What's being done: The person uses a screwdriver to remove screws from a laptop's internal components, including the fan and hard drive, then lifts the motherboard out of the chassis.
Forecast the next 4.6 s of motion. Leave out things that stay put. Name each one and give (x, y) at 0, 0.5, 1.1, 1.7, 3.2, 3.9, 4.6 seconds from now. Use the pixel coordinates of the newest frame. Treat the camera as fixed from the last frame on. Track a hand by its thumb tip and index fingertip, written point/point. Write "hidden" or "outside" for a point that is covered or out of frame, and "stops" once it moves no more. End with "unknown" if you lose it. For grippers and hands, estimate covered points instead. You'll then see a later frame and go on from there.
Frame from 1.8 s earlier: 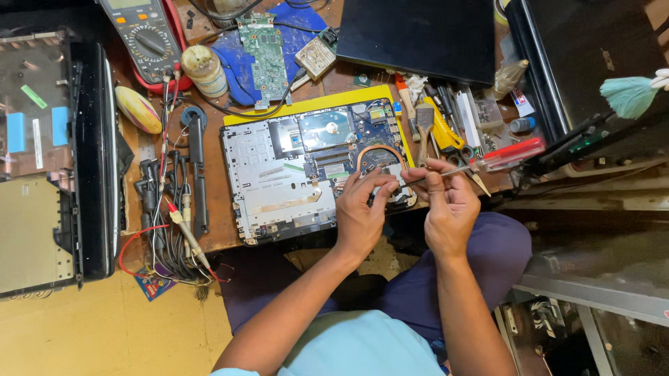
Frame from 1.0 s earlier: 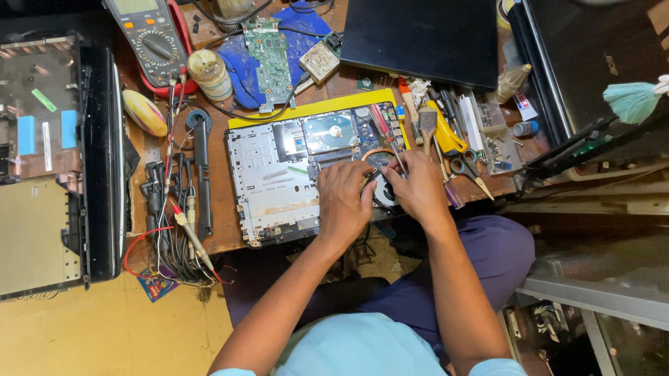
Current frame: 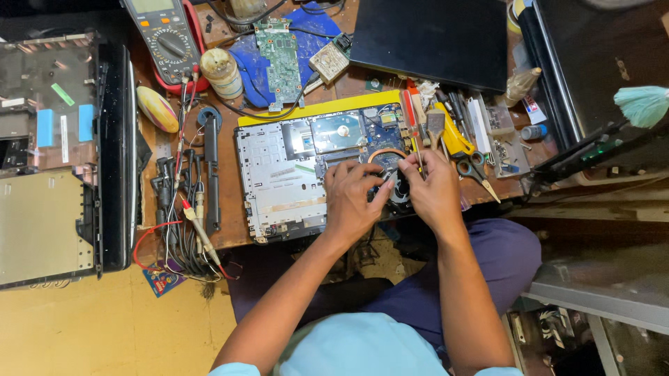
red-handled screwdriver: (414, 131) (419, 141) (365, 133) (270, 139) (382, 139) stops
silver laptop cooling fan: (395, 186) (394, 169) (298, 147) (174, 176) stops
left hand: (393, 184)/(382, 188) (380, 171)/(379, 183) (284, 163)/(288, 159) (186, 193)/(165, 187) (353, 178)/(354, 173) (378, 173)/(375, 172) (376, 173)/(374, 175)
right hand: (401, 162)/(407, 166) (406, 177)/(411, 180) (366, 160)/(351, 165) (275, 165)/(268, 172) (388, 170)/(385, 164) stops

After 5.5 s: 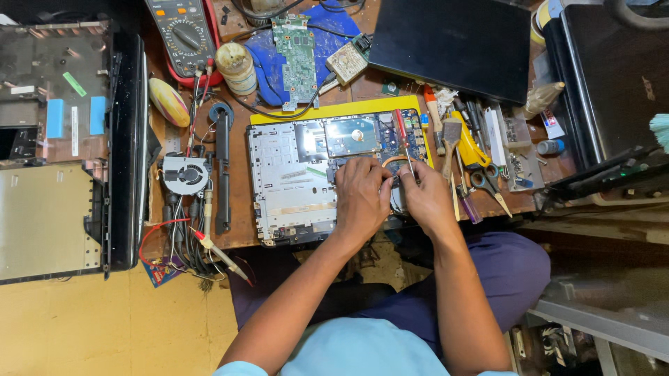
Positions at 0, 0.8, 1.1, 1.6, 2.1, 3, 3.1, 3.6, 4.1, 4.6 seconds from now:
red-handled screwdriver: (403, 142) (455, 149) (444, 151) (372, 183) (369, 179) (367, 176) (367, 175) (367, 176) (367, 176) (372, 173)
left hand: (390, 180)/(387, 181) (372, 178)/(388, 170) (362, 183)/(373, 175) (352, 186)/(356, 189) (351, 185)/(358, 186) (364, 193)/(359, 180) stops
right hand: (403, 169)/(396, 174) (440, 181)/(445, 183) (433, 183)/(438, 181) (391, 206)/(388, 199) stops

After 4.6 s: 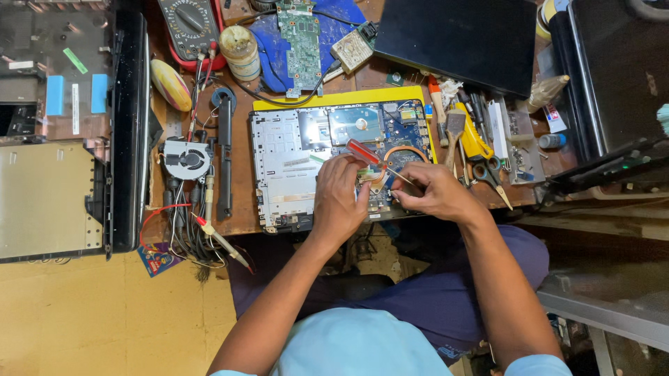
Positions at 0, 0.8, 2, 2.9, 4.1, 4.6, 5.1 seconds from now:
red-handled screwdriver: (377, 162) (449, 121) (370, 165) (517, 124) (395, 151) (401, 149) (402, 150)
left hand: (368, 183)/(365, 170) (366, 182)/(366, 165) (368, 184)/(364, 172) (342, 178)/(366, 165) stops
right hand: (394, 194)/(395, 190) (448, 151)/(431, 150) (397, 199)/(394, 190) (503, 162)/(486, 163) (375, 165)/(376, 164) (377, 163)/(377, 164) (379, 160)/(380, 162)

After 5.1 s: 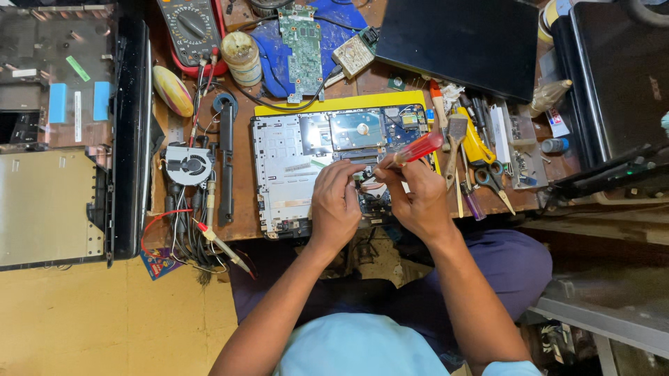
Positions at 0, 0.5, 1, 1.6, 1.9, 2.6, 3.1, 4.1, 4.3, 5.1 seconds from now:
red-handled screwdriver: (402, 156) (402, 153) (393, 156) (392, 138) (392, 137) (387, 142) (388, 146) (377, 155) (391, 148) (408, 139)
left hand: (344, 183)/(362, 165) (345, 184)/(363, 167) (351, 182)/(364, 164) (371, 175)/(375, 170) (373, 175)/(377, 167) (374, 169)/(378, 167) (379, 166)/(385, 176) (374, 177)/(377, 169) (377, 173)/(381, 169) (366, 189)/(360, 182)
right hand: (380, 165)/(381, 167) (378, 166)/(380, 168) (374, 169)/(375, 169) (410, 129)/(383, 134) (405, 119)/(400, 144) (402, 141)/(383, 126) (413, 138)/(386, 133) (362, 182)/(369, 161) (370, 164)/(377, 164) (368, 167)/(368, 152)

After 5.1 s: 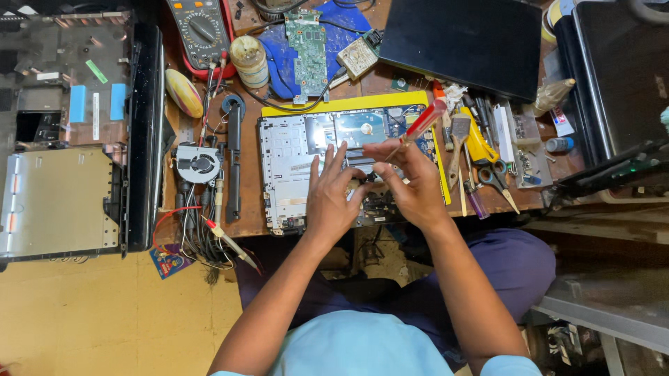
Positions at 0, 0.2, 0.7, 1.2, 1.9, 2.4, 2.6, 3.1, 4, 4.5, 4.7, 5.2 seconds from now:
red-handled screwdriver: (410, 136) (406, 145) (414, 146) (453, 154) (435, 157) (429, 163) (417, 163) (422, 167) (419, 157) (418, 161) (415, 155) (431, 173)
left hand: (370, 186)/(364, 180) (366, 184)/(364, 179) (366, 184)/(366, 180) (364, 176)/(362, 176) (382, 192)/(380, 187) (397, 197)/(389, 179) (390, 190)/(390, 186) (396, 191)/(397, 185) (399, 181)/(405, 175) (404, 186)/(412, 180) (402, 183)/(406, 178) (405, 188)/(408, 189)
right hand: (371, 163)/(370, 149) (370, 163)/(365, 151) (382, 161)/(373, 139) (414, 170)/(407, 167) (399, 170)/(397, 169) (398, 175)/(395, 170) (389, 174)/(388, 153) (437, 154)/(424, 182) (398, 166)/(389, 171) (400, 170)/(390, 172) (400, 189)/(411, 141) (492, 154)/(422, 130)

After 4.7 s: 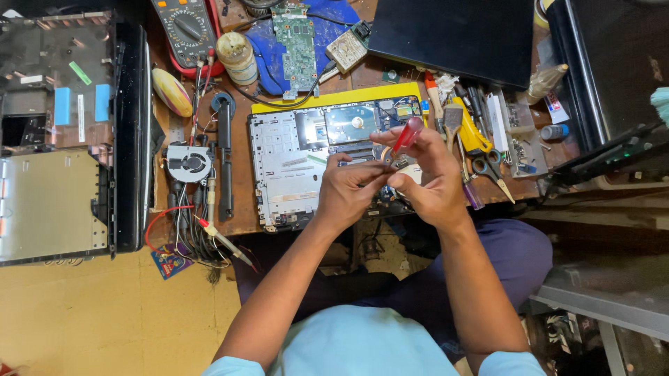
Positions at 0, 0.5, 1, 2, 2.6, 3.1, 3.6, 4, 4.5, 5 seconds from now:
red-handled screwdriver: (399, 146) (415, 164) (411, 166) (408, 163) (460, 131) (443, 133) (421, 135) (422, 124) (421, 123) (421, 135)
left hand: (392, 176)/(395, 171) (394, 181)/(398, 182) (398, 179)/(398, 184) (376, 194)/(373, 183) (380, 165)/(389, 159) (374, 174)/(381, 159) (389, 167)/(395, 151) (397, 163)/(400, 159) (403, 161)/(411, 150) (407, 161)/(397, 164)
right hand: (385, 181)/(395, 132) (475, 143)/(406, 121) (468, 162)/(405, 136) (382, 171)/(380, 169) (425, 145)/(419, 142) (419, 143)/(415, 143) (398, 145)/(398, 144) (447, 111)/(419, 115) (451, 99)/(420, 106) (397, 148)/(406, 146)

